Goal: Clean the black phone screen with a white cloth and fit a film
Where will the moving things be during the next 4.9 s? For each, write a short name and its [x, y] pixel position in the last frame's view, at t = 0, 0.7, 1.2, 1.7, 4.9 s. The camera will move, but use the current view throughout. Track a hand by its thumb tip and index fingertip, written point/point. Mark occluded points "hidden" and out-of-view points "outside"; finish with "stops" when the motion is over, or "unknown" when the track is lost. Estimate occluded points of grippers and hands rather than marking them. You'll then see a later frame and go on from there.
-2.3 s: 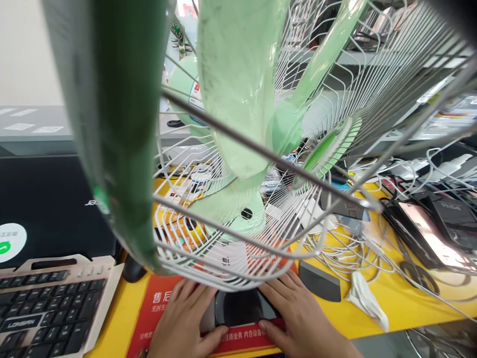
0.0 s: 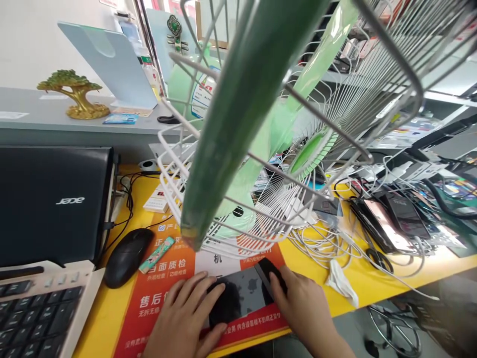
dark gray scraper card: [271, 275] [266, 276] [244, 281] [272, 281] [232, 289]
left hand: [214, 314]/[223, 287] [213, 313]/[219, 285] [212, 314]/[219, 285] [211, 316]/[217, 283] [208, 320]/[215, 281]
right hand: [276, 274]/[283, 290] [267, 276]/[274, 293] [251, 282]/[255, 299] [279, 274]/[287, 296] [239, 284]/[239, 301]

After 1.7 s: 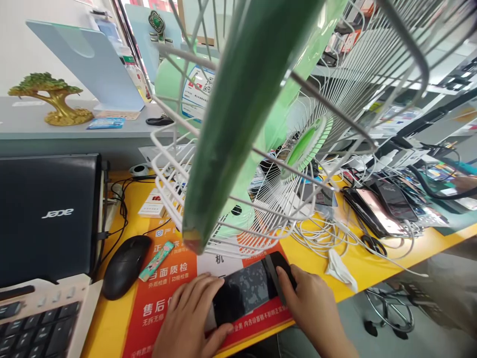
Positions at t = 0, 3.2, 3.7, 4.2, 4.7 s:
dark gray scraper card: [274, 275] [236, 288] [224, 290] [221, 292] [272, 271]
left hand: [217, 316]/[221, 283] [215, 320]/[218, 282] [197, 327]/[215, 279] [197, 330]/[214, 280] [205, 319]/[215, 278]
right hand: [281, 268]/[291, 289] [243, 282]/[244, 299] [233, 288]/[234, 306] [227, 292]/[228, 309] [277, 266]/[289, 287]

